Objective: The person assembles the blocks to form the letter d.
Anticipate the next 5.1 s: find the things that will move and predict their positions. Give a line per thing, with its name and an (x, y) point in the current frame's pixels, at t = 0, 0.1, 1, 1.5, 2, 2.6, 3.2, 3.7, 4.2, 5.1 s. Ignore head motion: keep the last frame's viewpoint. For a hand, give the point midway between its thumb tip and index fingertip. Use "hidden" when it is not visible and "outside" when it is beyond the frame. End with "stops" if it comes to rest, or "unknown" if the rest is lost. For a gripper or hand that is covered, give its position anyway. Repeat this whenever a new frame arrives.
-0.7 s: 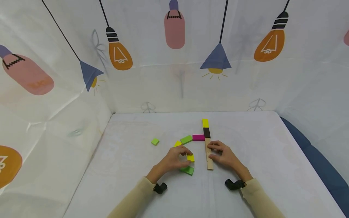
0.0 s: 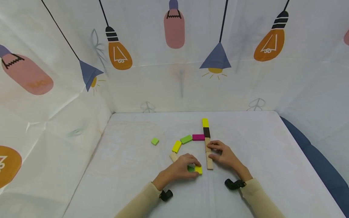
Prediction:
small light green square block: (155, 141) (155, 141) (155, 141) (155, 141) (155, 141) (155, 141) (154, 141) (162, 142) (182, 152) (206, 170)
left hand: (201, 173) (201, 174) (192, 157) (164, 140) (154, 141) (154, 143) (154, 143) (161, 145) (182, 154) (208, 173)

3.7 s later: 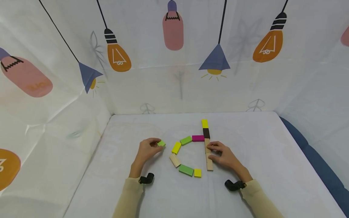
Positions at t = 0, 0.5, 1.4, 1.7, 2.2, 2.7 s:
small light green square block: (161, 144) (181, 153) (206, 171) (205, 174) stops
left hand: (161, 146) (182, 156) (208, 175) stops

